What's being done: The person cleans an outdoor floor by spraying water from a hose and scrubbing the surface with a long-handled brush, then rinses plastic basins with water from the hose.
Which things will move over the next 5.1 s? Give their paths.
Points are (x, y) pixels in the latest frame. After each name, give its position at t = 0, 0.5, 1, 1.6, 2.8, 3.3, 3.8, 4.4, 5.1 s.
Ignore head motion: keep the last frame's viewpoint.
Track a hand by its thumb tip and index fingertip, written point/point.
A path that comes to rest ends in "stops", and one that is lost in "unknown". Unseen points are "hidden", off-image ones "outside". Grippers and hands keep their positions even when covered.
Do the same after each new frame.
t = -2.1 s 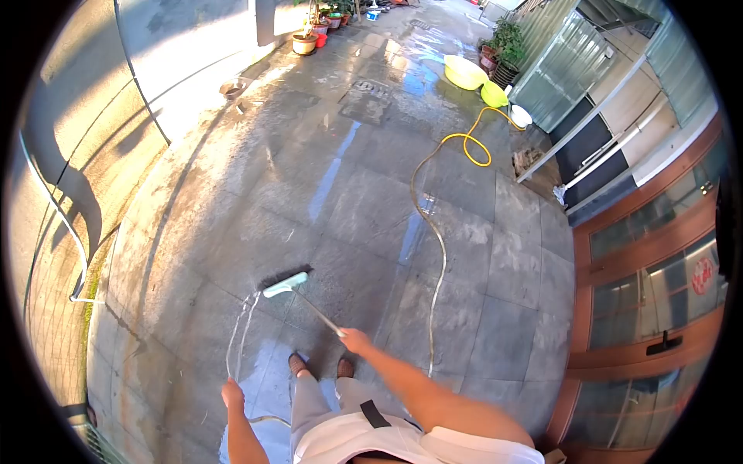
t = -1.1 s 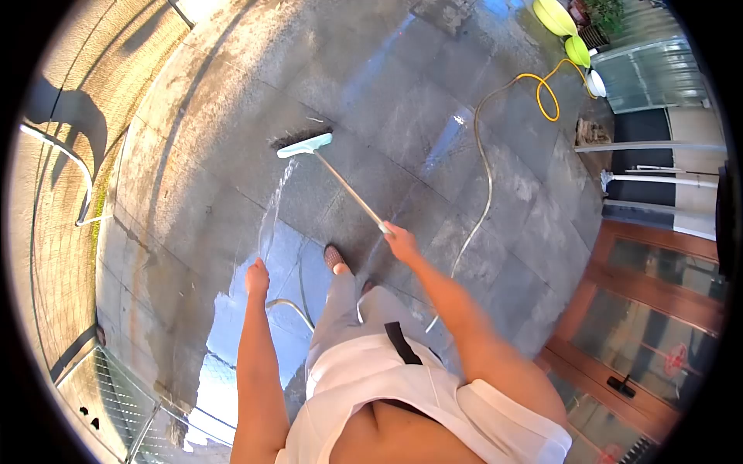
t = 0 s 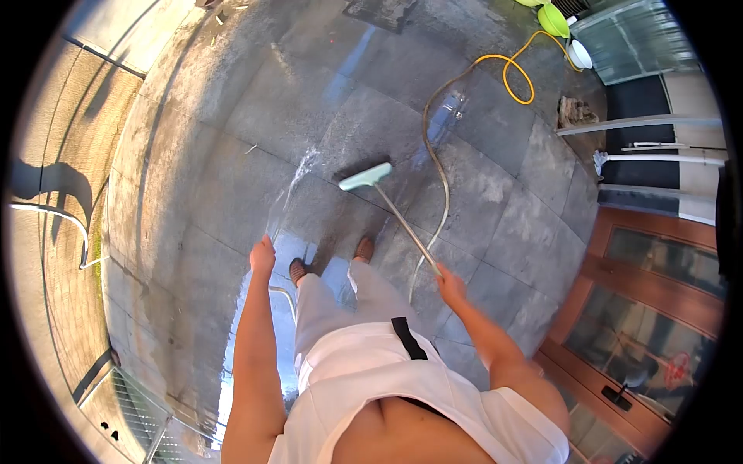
long-handled mint green brush: (397, 213) (395, 117) (446, 147) (490, 92) (494, 75) (446, 17) (450, 2) outside outside
long yellowish water hose: (445, 186) (450, 147) (455, 115) (487, 113) (497, 66) (493, 33) (494, 19) (482, 8) outside
left hand: (262, 236)/(270, 254) (295, 169)/(298, 190) (308, 136)/(310, 157) (359, 128)/(359, 149) (411, 90)/(424, 99) (402, 71)/(413, 85) (404, 33)/(418, 40) (382, 16)/(395, 22) outside
right hand: (436, 277)/(437, 266) (417, 163)/(420, 156) (465, 205)/(470, 202) (501, 126)/(502, 121) (534, 104)/(528, 99) (482, 40)/(477, 36) (482, 18)/(476, 16) outside outside

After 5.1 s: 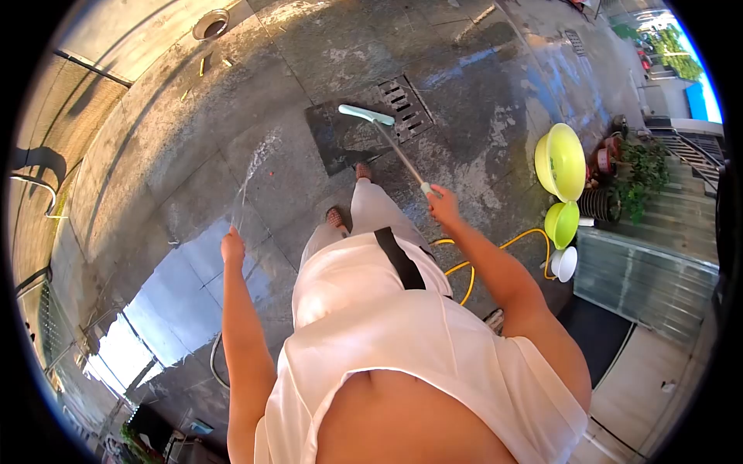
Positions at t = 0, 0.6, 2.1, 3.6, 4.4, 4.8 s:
long-handled mint green brush: (396, 148) (434, 169) (376, 209) (480, 305) (500, 333) (491, 295)
long yellowish water hose: (446, 241) (446, 243) (256, 355) (362, 391) (368, 395) (381, 400)
left hand: (232, 226)/(241, 243) (242, 209)/(250, 227) (335, 270)/(330, 281) (430, 314)/(421, 321) (436, 324)/(430, 335) (450, 328)/(443, 337)
right hand: (427, 195)/(429, 187) (448, 214)/(454, 205) (410, 251)/(409, 238) (499, 342)/(500, 333) (514, 366)/(516, 358) (497, 329)/(499, 321)

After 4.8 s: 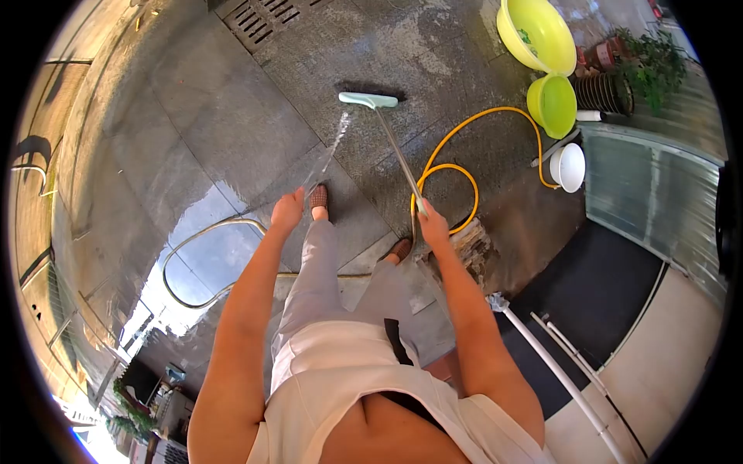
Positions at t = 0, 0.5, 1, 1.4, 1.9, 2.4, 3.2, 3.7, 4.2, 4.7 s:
long-handled mint green brush: (396, 150) (364, 184) (321, 59) (369, 79) (315, 17) (231, 47) (131, 107) (160, 79) (106, 71) (113, 76)
long yellowish water hose: (164, 276) (131, 274) (119, 258) (110, 224) (100, 209) (106, 247) (84, 261) (81, 269) (64, 219) (65, 223)
left hand: (300, 189)/(300, 210) (253, 154)/(258, 177) (237, 129)/(242, 149) (226, 110)/(236, 129) (191, 98)/(199, 119) (175, 146)/(189, 155) (113, 173)/(119, 175) (104, 162)/(110, 164) (96, 126)/(102, 126) (94, 121)/(102, 119)
right hand: (420, 213)/(424, 199) (397, 258)/(401, 240) (353, 104)/(359, 94) (424, 135)/(425, 123) (359, 52)/(359, 40) (273, 55)/(271, 46) (152, 96)/(152, 90) (186, 60)/(185, 57) (125, 59)/(123, 56) (129, 54)/(129, 53)

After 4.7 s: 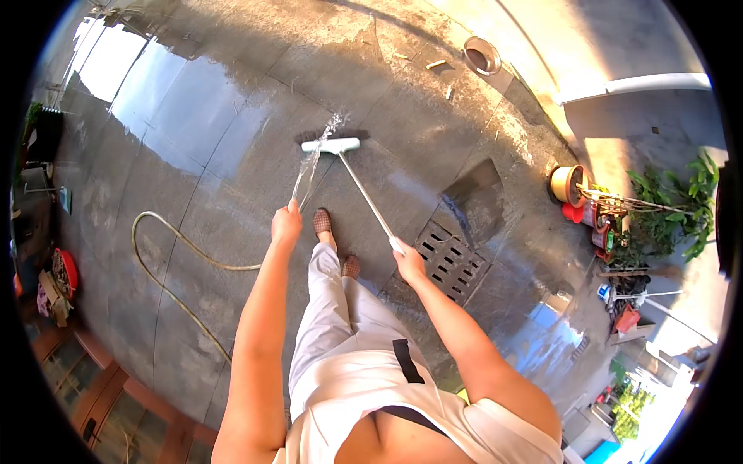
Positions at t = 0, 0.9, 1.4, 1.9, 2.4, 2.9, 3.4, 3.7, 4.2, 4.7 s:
long-handled mint green brush: (363, 191) (452, 113) (479, 184) (506, 123) (491, 155) (496, 133) (480, 75) (467, 107) (452, 32) (514, 89)
long yellowish water hose: (135, 229) (178, 146) (240, 122) (282, 114) (295, 102) (295, 102) (258, 113) (238, 99) (228, 76) (248, 60)
round metal bowl: (482, 56) (482, 56) (482, 56) (482, 56) (482, 56) (482, 56) (482, 56) (482, 56) (482, 56) (530, 98)
left hand: (292, 201)/(298, 220) (400, 127)/(391, 144) (460, 139)/(447, 153) (469, 137)/(456, 150) (490, 138)/(479, 150) (454, 95)/(444, 107) (419, 87)/(413, 102) (410, 72)/(405, 87) (403, 56)/(400, 71) (416, 57)/(412, 72)
right hand: (395, 252)/(397, 238) (466, 161)/(469, 154) (498, 250)/(501, 241) (510, 165)/(513, 161) (497, 211)/(499, 208) (509, 190)/(510, 183) (493, 114)/(494, 107) (492, 164)/(494, 155) (474, 69)/(476, 67) (520, 120)/(521, 120)

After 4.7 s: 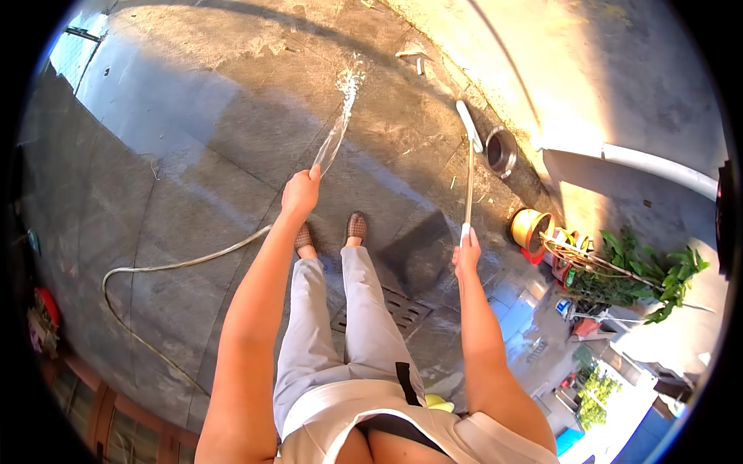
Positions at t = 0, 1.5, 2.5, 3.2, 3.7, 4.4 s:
long-handled mint green brush: (470, 180) (463, 160) (436, 93) (465, 121) (434, 150) (399, 170)
long yellowish water hose: (106, 281) (156, 258) (133, 264) (126, 260) (121, 267) (111, 281)
round metal bowl: (500, 152) (532, 188) stops
left hand: (315, 166)/(311, 185) (418, 134)/(406, 147) (353, 126)/(350, 141) (349, 131)/(349, 152) (335, 137)/(338, 152) (294, 135)/(302, 150)
right hand: (465, 234)/(469, 227) (465, 232)/(470, 217) (466, 157)/(465, 142) (478, 186)/(479, 178) (464, 230)/(467, 211) (453, 252)/(451, 230)

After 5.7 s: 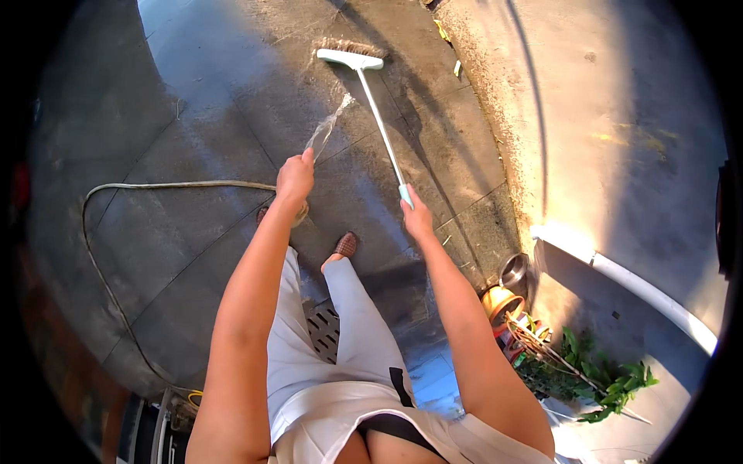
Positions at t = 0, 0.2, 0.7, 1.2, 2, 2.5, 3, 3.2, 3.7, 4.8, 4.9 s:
long-handled mint green brush: (378, 122) (364, 119) (329, 155) (291, 168) (201, 112) (262, 171) (153, 55) (182, 71) (155, 25) (242, 60) (249, 69)
long yellowish water hose: (88, 197) (76, 195) (58, 195) (49, 202) (45, 195) (43, 186) (89, 137) (66, 123) (72, 102) hidden hidden
left hand: (308, 149)/(305, 170) (264, 146)/(267, 168) (197, 147)/(203, 170) (132, 161)/(138, 182) (87, 159)/(92, 178) (73, 135)/(74, 155) unknown
right hand: (403, 201)/(409, 185) (389, 205)/(397, 186) (381, 240)/(384, 220) (352, 258)/(352, 233) (253, 173)/(257, 154) (336, 244)/(331, 223) (182, 85)/(185, 71) (234, 99)/(232, 82) (166, 58)/(175, 47) (210, 140)/(228, 133) (214, 154)/(232, 147)

